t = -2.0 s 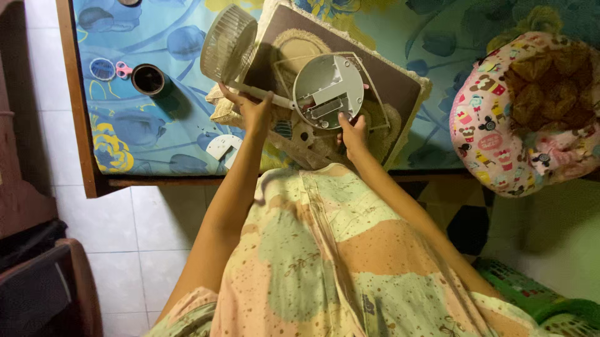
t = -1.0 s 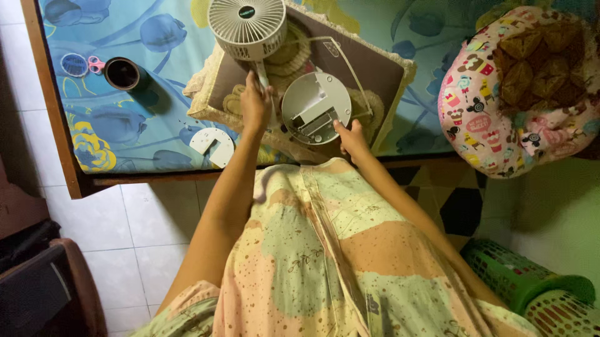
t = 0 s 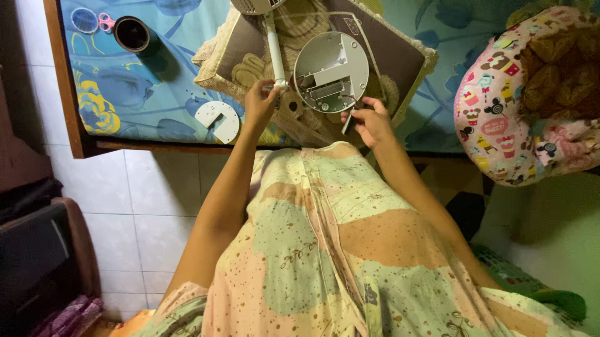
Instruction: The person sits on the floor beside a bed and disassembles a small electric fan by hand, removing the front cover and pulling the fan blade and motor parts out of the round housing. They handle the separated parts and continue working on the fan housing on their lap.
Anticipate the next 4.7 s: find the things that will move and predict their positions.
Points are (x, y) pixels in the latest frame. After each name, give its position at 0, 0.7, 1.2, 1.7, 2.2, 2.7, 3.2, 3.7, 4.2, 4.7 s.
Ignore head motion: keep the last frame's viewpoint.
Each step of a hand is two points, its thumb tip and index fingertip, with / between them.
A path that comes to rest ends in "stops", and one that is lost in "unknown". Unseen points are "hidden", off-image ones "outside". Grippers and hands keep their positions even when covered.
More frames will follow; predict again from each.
white fan head with stem: (260, 7) (260, 2) (262, 2) (263, 1) outside stops
small thin screwdriver: hidden hidden hidden hidden hidden hidden hidden (233, 77) (232, 79) (201, 79)
left hand: (278, 88)/(273, 83) (293, 92)/(284, 96) (289, 91)/(285, 95) (286, 90)/(283, 92) (281, 103)/(281, 105) (218, 136)/(228, 133) (182, 128)/(193, 127) (195, 107)/(205, 107) (192, 104)/(199, 106) (188, 80)/(200, 75)
right hand: (354, 112)/(361, 99) (347, 94)/(346, 85) (342, 96)/(344, 88) (351, 87)/(340, 84) (356, 106)/(337, 89) (253, 134)/(244, 129) (244, 114)/(239, 102) (229, 96)/(231, 93) (223, 97)/(224, 88) (204, 81)/(204, 79)

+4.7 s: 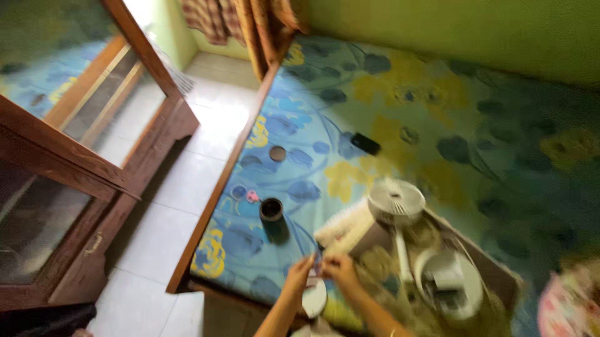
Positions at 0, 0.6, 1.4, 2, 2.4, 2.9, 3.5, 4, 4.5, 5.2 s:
small thin screwdriver: (319, 262) outside (454, 318) (437, 301) (446, 309) (462, 328) (498, 327) (508, 326) (502, 312) (380, 304)
small round white cap: hidden hidden (442, 313) (442, 313) (442, 313) (461, 320) (489, 331) (471, 318) (462, 310) (374, 297)
left hand: (311, 261)/(316, 258) (410, 336)/(408, 331) (434, 336)/(433, 311) (429, 334)/(435, 308) (429, 322)/(428, 306) (425, 303)/(425, 304) outside/(499, 336) (484, 328)/(482, 323) (484, 321)/(480, 321) (337, 293)/(338, 293)
right hand: (323, 264)/(321, 262) outside (457, 323)/(459, 324) (438, 305)/(441, 308) (449, 312)/(449, 313) (466, 330)/(463, 329) (498, 328)/(499, 336) (491, 326)/(494, 327) (488, 323)/(484, 321) (379, 308)/(375, 310)

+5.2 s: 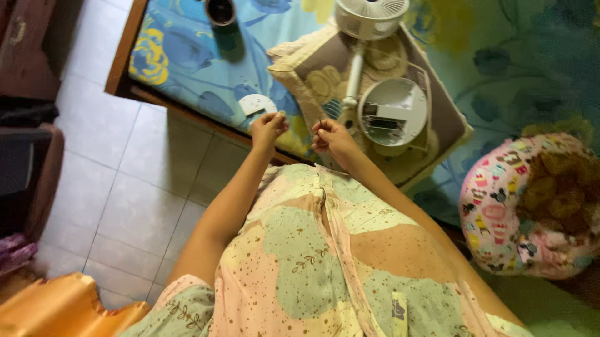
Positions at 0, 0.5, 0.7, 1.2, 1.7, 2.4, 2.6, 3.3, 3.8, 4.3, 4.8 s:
white fan head with stem: (370, 17) (370, 17) (370, 17) (370, 17) (370, 17) (370, 17) (370, 17) (370, 17) (370, 17) (372, 24) (358, 16)
round white fan base housing: (393, 111) (393, 111) (393, 111) (393, 111) (393, 111) (393, 111) (393, 111) (393, 111) (397, 118) (401, 119) (408, 114)
small thin screwdriver: (320, 124) (292, 104) (293, 102) (301, 99) (346, 122) (400, 164) (396, 156) (395, 142) (405, 140) (417, 128) (423, 122)
small round white cap: (322, 124) (287, 118) (292, 112) (267, 95) stops
left hand: (281, 111)/(283, 113) (274, 119)/(277, 122) (258, 120)/(261, 121) (240, 125)/(244, 127) (292, 110)/(295, 112) (360, 168)/(379, 150) (360, 169)/(380, 149) (360, 164)/(382, 145) (366, 134)/(361, 130) (364, 97)/(358, 101) (376, 86)/(373, 96)
right hand: (318, 128)/(313, 130) (280, 117)/(283, 122) (282, 111)/(284, 115) (293, 105)/(296, 106) (341, 132)/(338, 125) (399, 167)/(398, 168) (396, 159)/(394, 161) (395, 147)/(394, 149) (405, 142)/(406, 144) (415, 134)/(414, 133) (421, 129)/(419, 127)

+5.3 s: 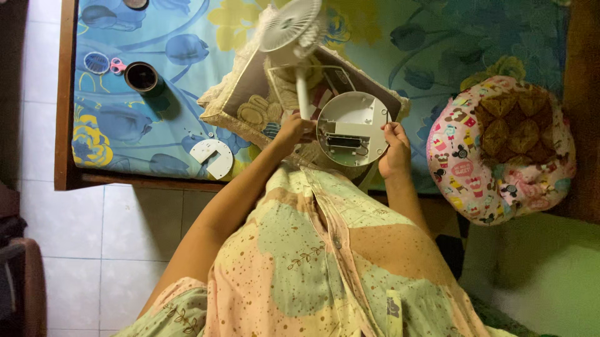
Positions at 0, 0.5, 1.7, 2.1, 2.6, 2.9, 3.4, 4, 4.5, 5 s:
white fan head with stem: (292, 30) (341, 66) stops
round white fan base housing: (353, 129) (343, 126) (309, 115) (303, 114) (300, 122) stops
small thin screwdriver: (387, 119) (370, 113) (337, 131) (332, 118) (325, 137) (312, 140) (314, 140) (315, 145) (314, 150) hidden
left hand: (314, 124)/(315, 122) (312, 114)/(316, 114) (286, 111)/(287, 109) (287, 118)/(273, 114) (295, 147)/(289, 136) (299, 149)/(285, 135) (300, 146)/(286, 133) (301, 148)/(287, 132) (297, 143)/(285, 122) (298, 144)/(287, 129)
right hand: (388, 126)/(386, 127) (372, 120)/(370, 122) (342, 134)/(343, 132) (336, 121)/(332, 124) (331, 140)/(331, 137) (315, 140)/(317, 139) (314, 141)/(316, 141) (320, 146)/(319, 146) (316, 147)/(317, 149) (319, 146)/(314, 145)

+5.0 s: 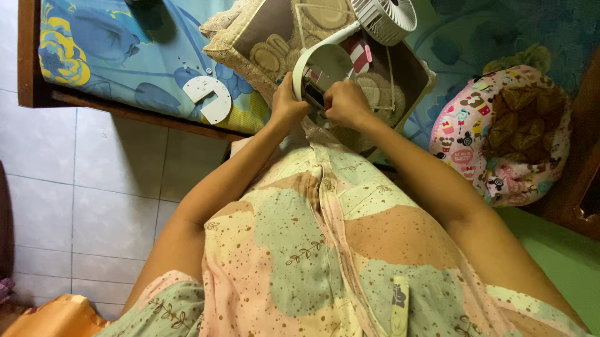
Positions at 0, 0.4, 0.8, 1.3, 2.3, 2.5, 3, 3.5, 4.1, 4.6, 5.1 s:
round white fan base housing: (322, 80) (323, 81) (323, 81) (323, 79) (343, 85) (344, 85) (333, 85) (332, 86) (331, 92) (328, 95) (329, 90)
small thin screwdriver: hidden hidden hidden hidden (352, 95) (350, 95) (334, 102) (334, 98) (327, 101) stops
left hand: (311, 104)/(301, 84) (313, 105)/(304, 81) (315, 104)/(305, 84) (313, 103)/(303, 84) (321, 102)/(321, 85) (320, 101)/(320, 83) (315, 102)/(312, 87) (314, 99)/(315, 82) (314, 101)/(312, 85) (312, 103)/(308, 89) (313, 99)/(309, 81)
right hand: (333, 110)/(328, 108) (334, 108)/(327, 104) (329, 110)/(327, 105) (324, 101)/(322, 100) (351, 97)/(352, 95) (348, 97)/(351, 96) (340, 100)/(342, 97) (338, 97)/(339, 97) (337, 102)/(335, 95) stops

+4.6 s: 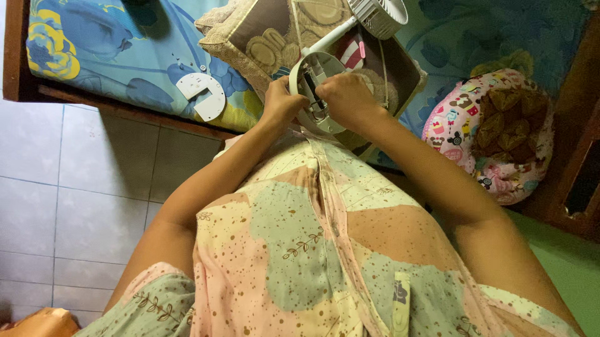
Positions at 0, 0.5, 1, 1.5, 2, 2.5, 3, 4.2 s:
round white fan base housing: (322, 92) (323, 87) (322, 88) (325, 96) (329, 103) (326, 92) (332, 90) (337, 91)
small thin screwdriver: (317, 101) (318, 99) (315, 100) (319, 97) (322, 94) (326, 91) (328, 99) (332, 105)
left hand: (307, 99)/(303, 86) (308, 95)/(303, 78) (310, 97)/(304, 78) (306, 100)/(308, 89) (305, 100)/(307, 96) (304, 94)/(305, 81) (311, 94)/(313, 83) (315, 97)/(316, 88)
right hand: (330, 97)/(327, 98) (334, 100)/(330, 95) (328, 101)/(324, 100) (327, 109)/(321, 104) (326, 106)/(324, 106) (331, 93)/(333, 91) (329, 98)/(334, 100) (338, 105)/(341, 108)

